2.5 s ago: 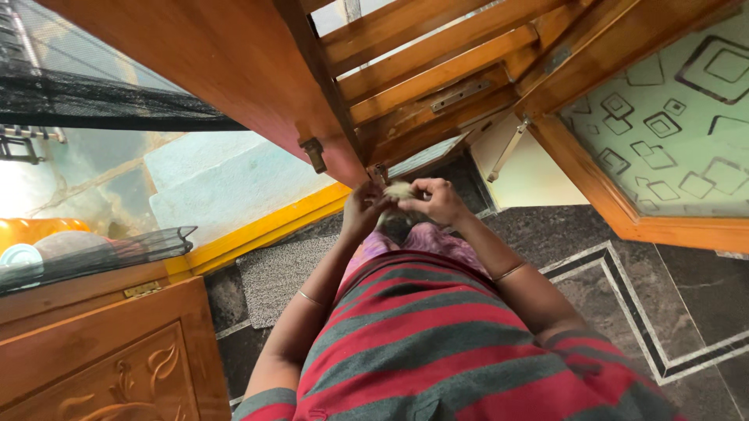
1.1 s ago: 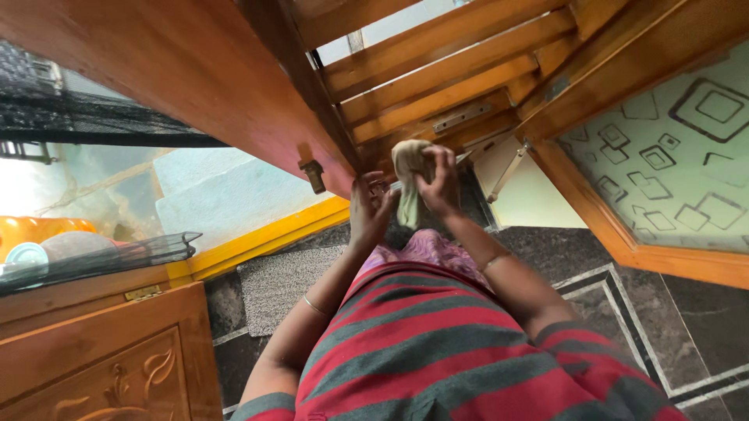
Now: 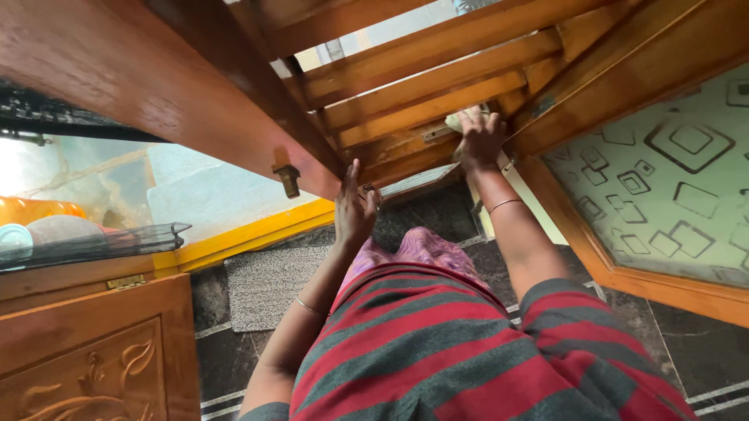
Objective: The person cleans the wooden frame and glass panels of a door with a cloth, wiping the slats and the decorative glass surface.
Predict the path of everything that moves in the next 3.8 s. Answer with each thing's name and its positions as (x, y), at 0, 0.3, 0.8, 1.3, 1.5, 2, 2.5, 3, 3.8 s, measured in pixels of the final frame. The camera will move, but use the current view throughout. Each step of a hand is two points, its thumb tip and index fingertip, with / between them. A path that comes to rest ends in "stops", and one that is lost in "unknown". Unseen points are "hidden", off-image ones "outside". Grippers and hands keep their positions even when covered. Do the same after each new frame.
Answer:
pale green cloth: (461, 119) (483, 110) (493, 111) (420, 162) (365, 187) (380, 183) (375, 189) (370, 185) (450, 155)
left hand: (373, 192)/(355, 160) (388, 190)/(368, 159) (401, 205)/(386, 175) (386, 219)/(376, 194) (374, 224)/(369, 211) (360, 232)/(356, 215) (340, 230)/(314, 213) (342, 200)/(294, 192) (318, 212)/(296, 206)
right hand: (466, 132)/(462, 115) (486, 119)/(489, 99) (485, 119)/(497, 102) (417, 183)/(424, 163) (366, 199)/(368, 190) (375, 197)/(373, 186) (374, 198)/(375, 180) (362, 206)/(355, 191) (455, 172)/(456, 162)

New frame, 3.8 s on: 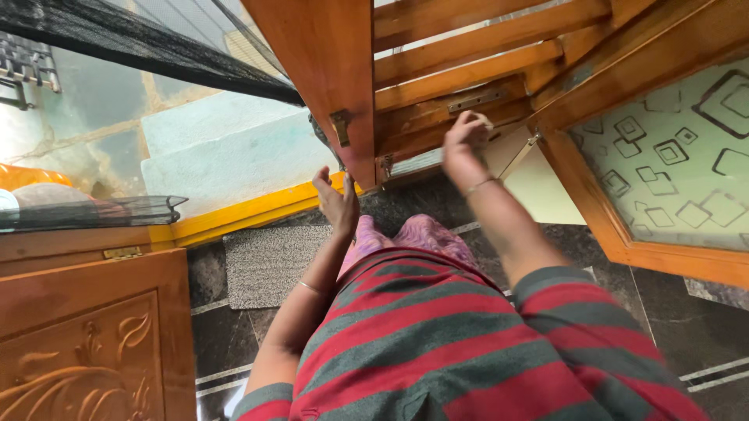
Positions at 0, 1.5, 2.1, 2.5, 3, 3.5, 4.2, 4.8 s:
pale green cloth: (480, 124) (512, 112) (475, 133) (399, 235) (496, 245) (562, 265) (708, 101) outside
left hand: (349, 174)/(325, 168) (393, 200)/(372, 183) (385, 208)/(367, 187) (393, 207)/(363, 187) (473, 240)/(472, 236) (555, 262)/(550, 260) (693, 80)/(668, 68) outside
right hand: (483, 142)/(485, 131) (505, 120)/(533, 106) (475, 136)/(484, 113) (404, 230)/(398, 219) (490, 252)/(525, 235) (593, 255)/(599, 248) (700, 129)/(719, 116) outside

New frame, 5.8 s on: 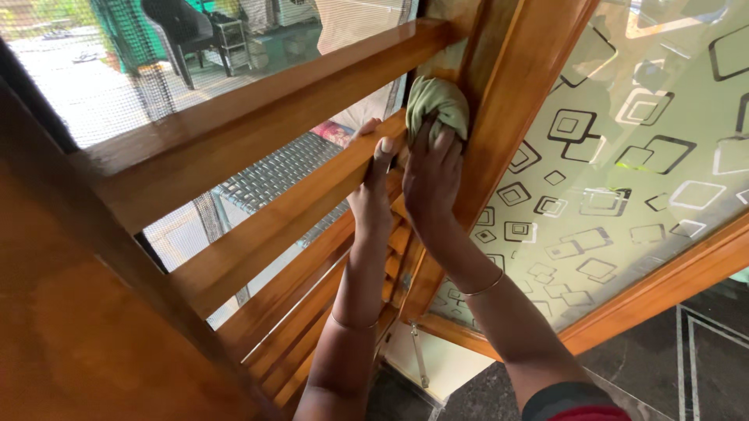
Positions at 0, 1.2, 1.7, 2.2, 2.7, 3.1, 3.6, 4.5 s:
pale green cloth: (437, 108) (386, 313) (383, 347) (449, 235) (475, 147) (432, 270) (398, 309) (394, 319)
left hand: (386, 141)/(374, 123) (361, 177)/(355, 159) (364, 183)/(368, 178) (384, 190)/(378, 173) (369, 199)/(361, 185) (370, 198)/(369, 179) (372, 196)/(374, 182) (561, 329)/(592, 289)
right hand: (420, 142)/(433, 117) (377, 321)/(381, 317) (397, 333)/(392, 337) (445, 256)/(458, 228) (418, 152)/(422, 136) (393, 273)/(400, 257) (379, 325)/(379, 310) (418, 319)/(409, 308)

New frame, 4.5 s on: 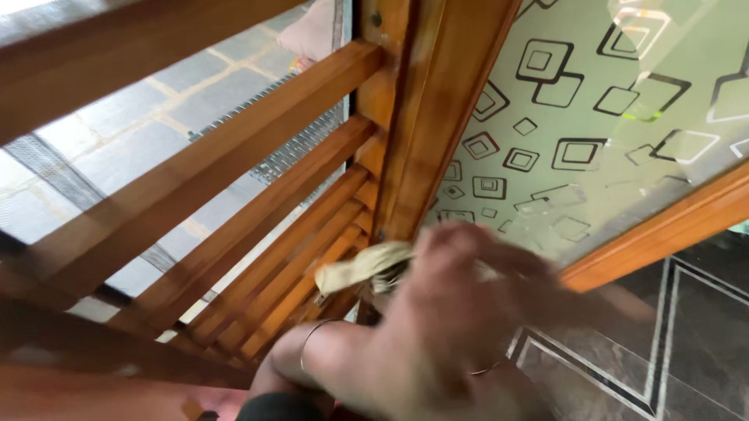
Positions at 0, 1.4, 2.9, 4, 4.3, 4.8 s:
pale green cloth: (372, 268) (424, 137) (586, 127) (679, 178) (579, 144) outside
left hand: (505, 294)/(552, 246) (337, 103)/(365, 83) (525, 138)/(515, 87) (525, 141)/(504, 92) (523, 139)/(502, 89) (535, 112)/(513, 70)
right hand: (396, 269)/(388, 258) (397, 162)/(406, 139) (542, 147)/(573, 136) (620, 183)/(708, 185) (546, 164)/(582, 150) outside

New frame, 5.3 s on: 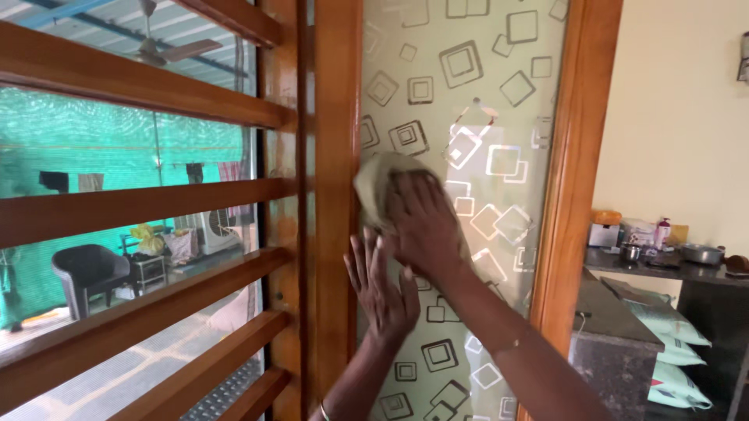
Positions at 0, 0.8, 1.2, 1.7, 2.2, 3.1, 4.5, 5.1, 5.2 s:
pale green cloth: (392, 187) (508, 146) (347, 97) (321, 307) (465, 161) outside outside outside outside
left hand: (403, 270)/(378, 241) (407, 238)/(366, 210) (354, 276)/(314, 234) (285, 315)/(250, 270) (372, 334)/(335, 296) outside outside outside outside
right hand: (392, 220)/(399, 183) (470, 170)/(511, 142) (347, 115)/(355, 85) (297, 341)/(297, 304) (428, 201)/(467, 162) outside outside outside outside

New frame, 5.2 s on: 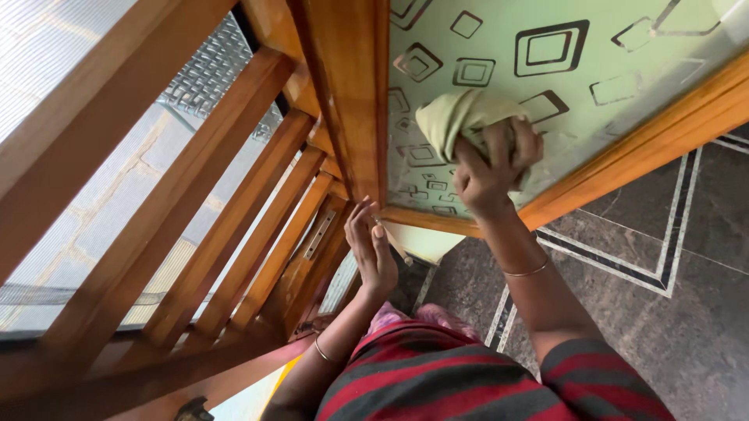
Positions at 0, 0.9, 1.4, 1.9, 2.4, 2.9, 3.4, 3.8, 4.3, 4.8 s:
pale green cloth: (466, 124) (600, 124) (480, 223) (589, 191) (507, 229) (412, 220) (401, 223) (382, 222) (390, 227) (379, 220)
left hand: (378, 228)/(371, 206) (421, 246)/(419, 230) (440, 247)/(437, 229) (437, 248)/(435, 234) (416, 255)/(413, 241) (382, 264)/(381, 249) (350, 267)/(351, 254) (350, 267)/(350, 254) (357, 263)/(357, 252) (347, 263)/(348, 253)
right hand: (461, 155)/(450, 145) (554, 163)/(556, 140) (482, 239)/(468, 235) (565, 210)/(570, 203) (492, 248)/(501, 228) (416, 245)/(411, 227) (401, 226)/(400, 220) (386, 236)/(384, 212) (390, 232)/(384, 223) (387, 228)/(378, 217)

